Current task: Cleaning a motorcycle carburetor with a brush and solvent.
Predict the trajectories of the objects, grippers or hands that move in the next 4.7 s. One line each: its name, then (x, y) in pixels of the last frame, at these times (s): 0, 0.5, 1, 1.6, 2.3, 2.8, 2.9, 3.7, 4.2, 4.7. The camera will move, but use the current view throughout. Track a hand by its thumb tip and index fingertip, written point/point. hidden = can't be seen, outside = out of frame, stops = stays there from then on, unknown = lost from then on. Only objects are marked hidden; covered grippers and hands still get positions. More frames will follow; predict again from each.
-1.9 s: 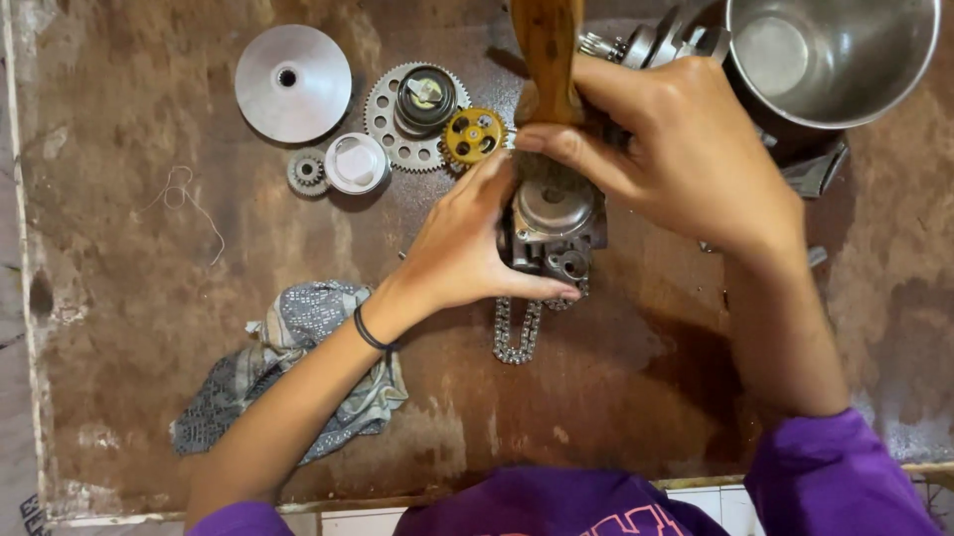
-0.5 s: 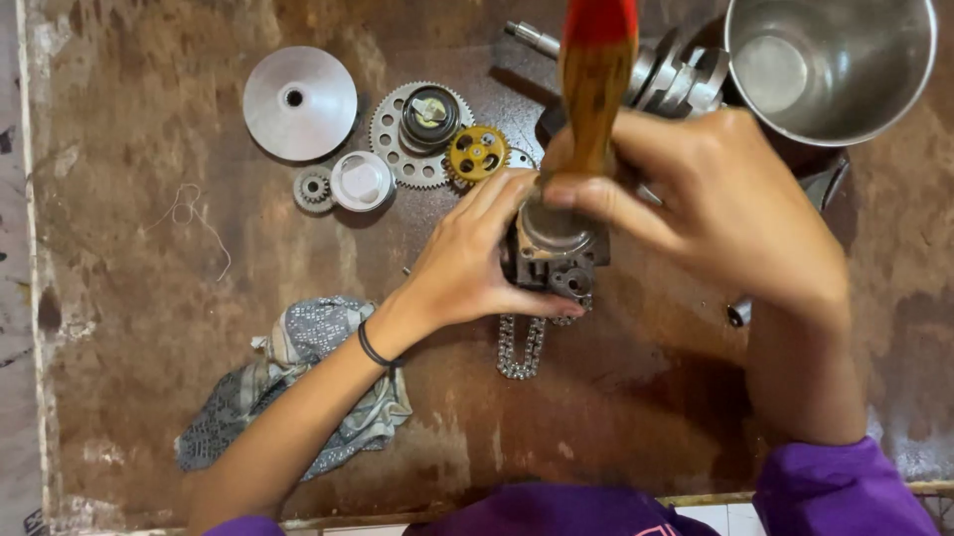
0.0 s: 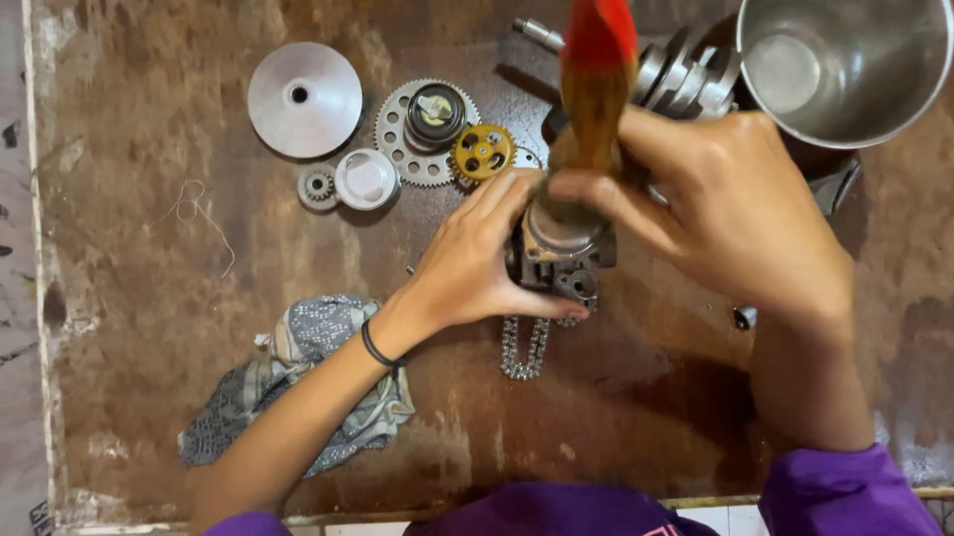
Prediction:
wooden paintbrush with red tip: (592, 127) (540, 150) (589, 114) (575, 155) (591, 187) (593, 133) (596, 106) (599, 110) (597, 113) (609, 141)
left hand: (578, 320)/(545, 174) (574, 313)/(555, 191) (579, 313)/(553, 180) (580, 316)/(556, 169) (579, 315)/(555, 176) stops
right hand: (581, 192)/(589, 154) (532, 192)/(532, 140) (581, 173)/(616, 152) (560, 218)/(577, 188) (573, 252)/(565, 207) (570, 195)/(570, 167) (577, 162)/(584, 137) (574, 171)/(576, 139) (579, 180)/(594, 148) (585, 218)/(581, 185)

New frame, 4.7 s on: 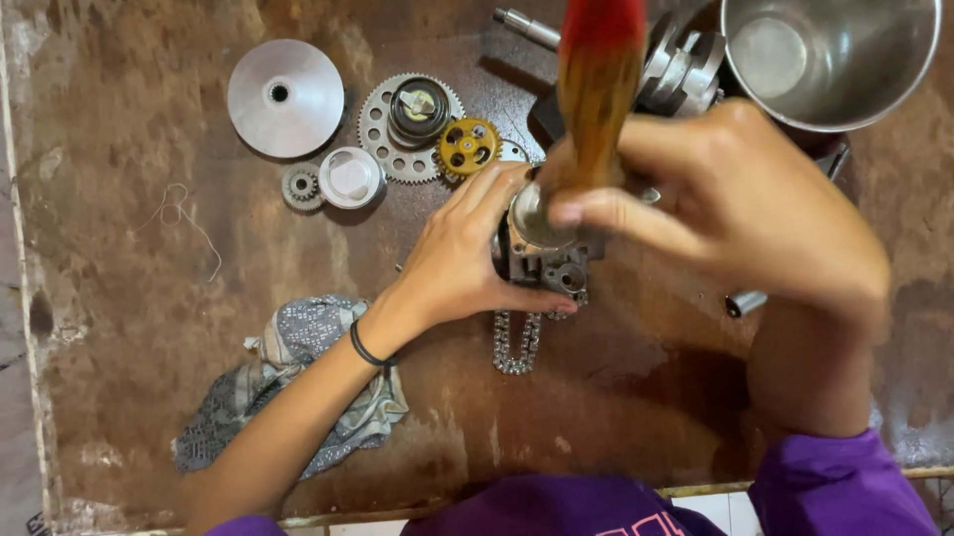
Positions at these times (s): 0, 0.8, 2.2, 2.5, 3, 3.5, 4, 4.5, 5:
wooden paintbrush with red tip: (592, 134) (571, 121) (563, 265) (630, 377) (664, 377) (630, 100) (547, 78) (500, 150) (515, 86)
metal carburetor: (547, 240) (548, 236) (545, 218) (544, 230) (550, 231) (545, 230) (545, 229) (535, 252) (547, 237)
left hand: (568, 308)/(535, 170) (566, 312)/(532, 169) (547, 306)/(532, 169) (560, 309)/(529, 172) (563, 313)/(530, 173) (563, 307)/(528, 168) (566, 305)/(530, 165) (555, 302)/(534, 183) (564, 314)/(524, 154)
right hand: (569, 214)/(566, 180) (558, 195)/(563, 162) (561, 275)/(543, 217) (567, 328)/(572, 283) (594, 329)/(605, 282) (571, 158)/(617, 122) (509, 116)/(556, 78) (475, 216)/(517, 176) (483, 146)/(527, 104)

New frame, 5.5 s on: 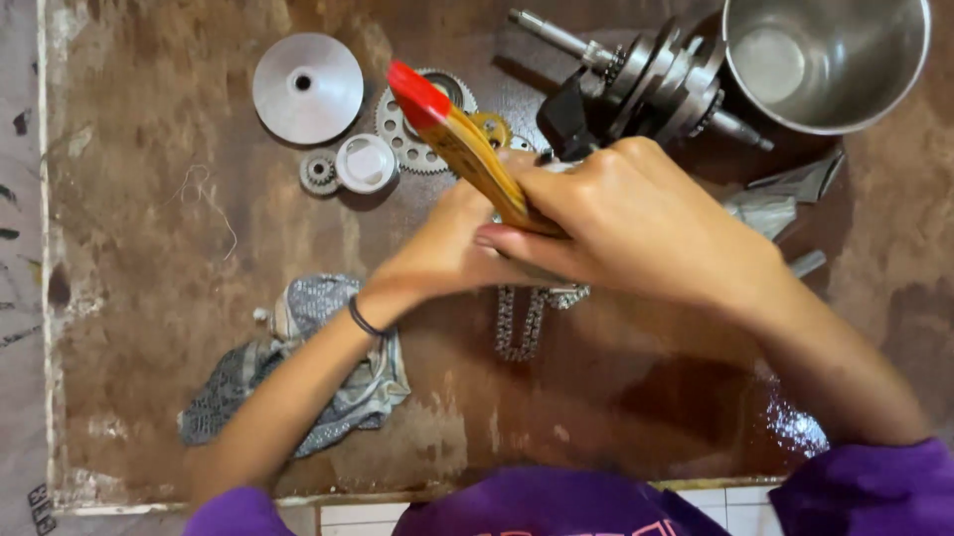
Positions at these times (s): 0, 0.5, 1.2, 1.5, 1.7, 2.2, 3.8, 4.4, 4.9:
wooden paintbrush with red tip: (484, 171) (793, 277) (768, 369) (722, 409) (711, 397) (733, 374) hidden hidden (841, 77)
metal carburetor: (537, 231) (554, 232) (562, 262) (570, 266) (573, 267) (564, 269) (554, 262) stops
left hand: (554, 278)/(542, 204) (543, 294)/(528, 174) (518, 307)/(545, 196) (511, 309)/(551, 205) (514, 313)/(552, 206) (515, 314)/(550, 204) (506, 305)/(537, 196) stops
right hand: (494, 239)/(517, 193) (720, 292)/(706, 234) (681, 319)/(682, 291) (638, 373)/(642, 342) (635, 354)/(638, 319) (656, 326)/(659, 296) unknown

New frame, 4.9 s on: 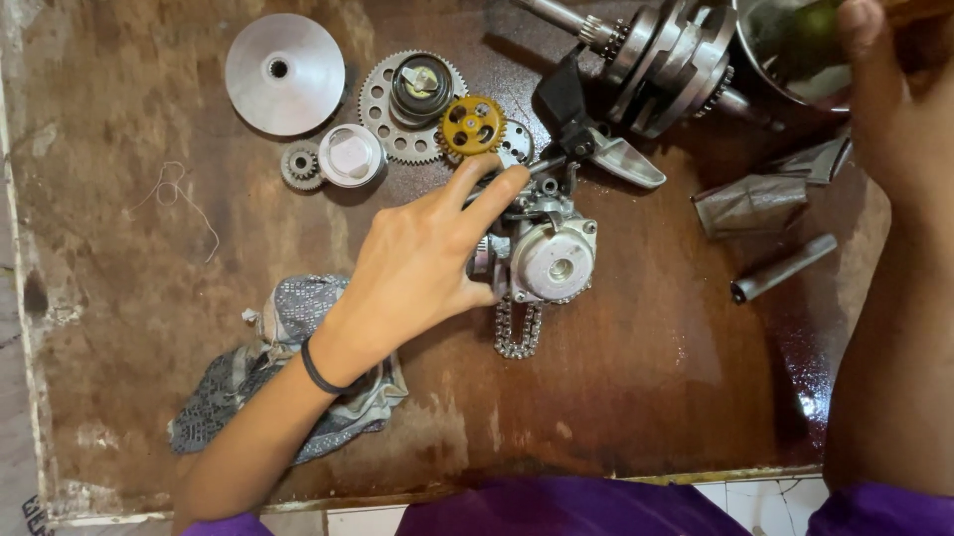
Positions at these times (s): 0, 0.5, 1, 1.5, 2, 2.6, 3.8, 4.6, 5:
wooden paintbrush with red tip: (879, 22) (752, 309) (680, 404) (658, 414) (694, 374) (692, 372) (711, 386) (753, 295) (774, 291)
left hand: (492, 295)/(517, 173) (490, 299)/(516, 177) (507, 294)/(516, 178) (504, 297)/(511, 170) (501, 299)/(519, 180) (502, 298)/(514, 178) (505, 297)/(504, 177) (503, 300)/(514, 182) (516, 304)/(483, 170)
right hand: (877, 38)/(868, 30) (699, 292)/(705, 249) (600, 340)/(612, 300) (605, 345)/(612, 303) (611, 324)/(622, 288) (605, 321)/(616, 291) (646, 329)/(659, 296) (689, 291)/(687, 269) (707, 282)/(703, 259)

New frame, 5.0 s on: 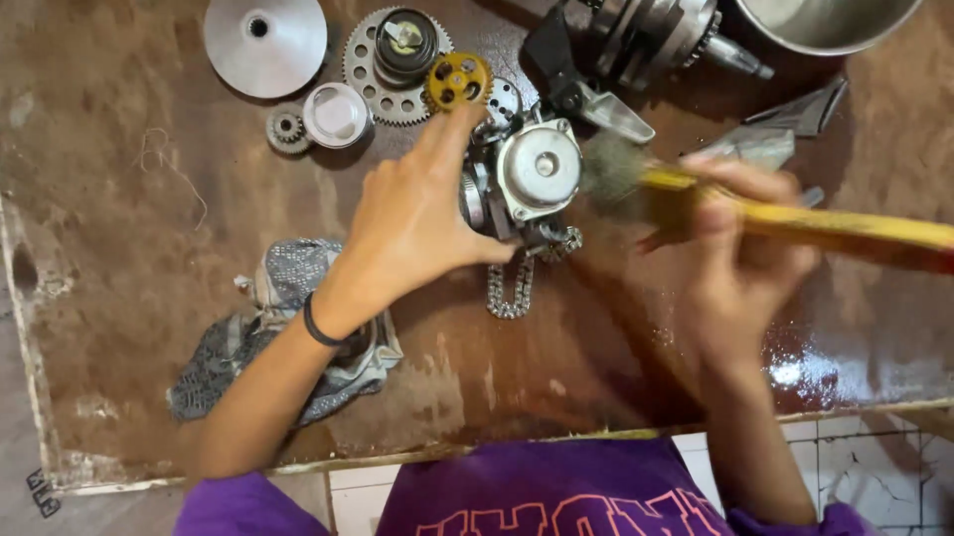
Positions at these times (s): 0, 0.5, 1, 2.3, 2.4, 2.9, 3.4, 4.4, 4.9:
wooden paintbrush with red tip: (768, 219) (655, 325) (627, 312) (660, 234) (664, 265) (676, 227) (686, 236) (679, 259) (687, 275)
metal carburetor: (525, 182) (512, 190) (501, 179) (479, 187) (483, 201) (486, 199) (488, 193) (494, 210) (493, 215)
left hand: (507, 256)/(469, 113) (503, 252)/(471, 118) (501, 254)/(450, 121) (477, 267)/(471, 147) (479, 275)/(469, 144) (477, 265)/(465, 132) (475, 263)/(465, 135) (479, 271)/(477, 150) (475, 272)/(478, 155)
right hand: (700, 214)/(696, 193) (601, 264)/(598, 235) (583, 282)/(578, 254) (614, 213)/(585, 188) (618, 232)/(588, 192) (642, 194)/(598, 191) (660, 206)/(613, 179) (634, 221)/(608, 196) (631, 238)/(612, 206)

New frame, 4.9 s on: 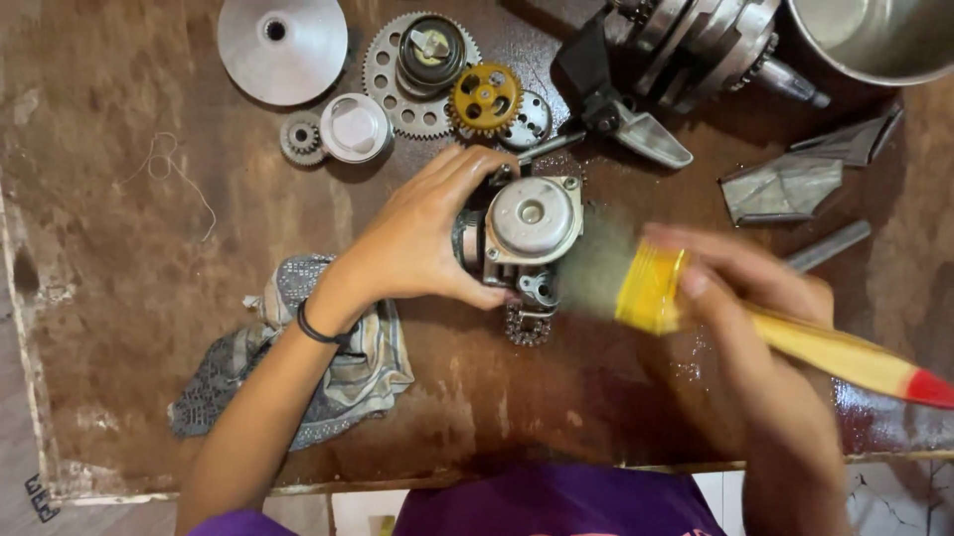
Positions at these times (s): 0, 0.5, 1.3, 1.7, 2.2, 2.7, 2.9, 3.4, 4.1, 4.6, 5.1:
wooden paintbrush with red tip: (745, 320) (699, 358) (653, 394) (646, 383) (650, 386) (659, 397) (663, 391) (677, 387) (708, 392) (736, 329) (741, 325)
right hand: (683, 275)/(661, 237) (649, 317)/(655, 267) (615, 353)/(616, 313) (611, 361)/(632, 319) (612, 354)/(623, 313) (607, 355)/(618, 310) (614, 364)/(616, 320) (603, 343)/(608, 307) (611, 333)/(619, 297) (627, 317)/(621, 270) (601, 320)/(592, 269)

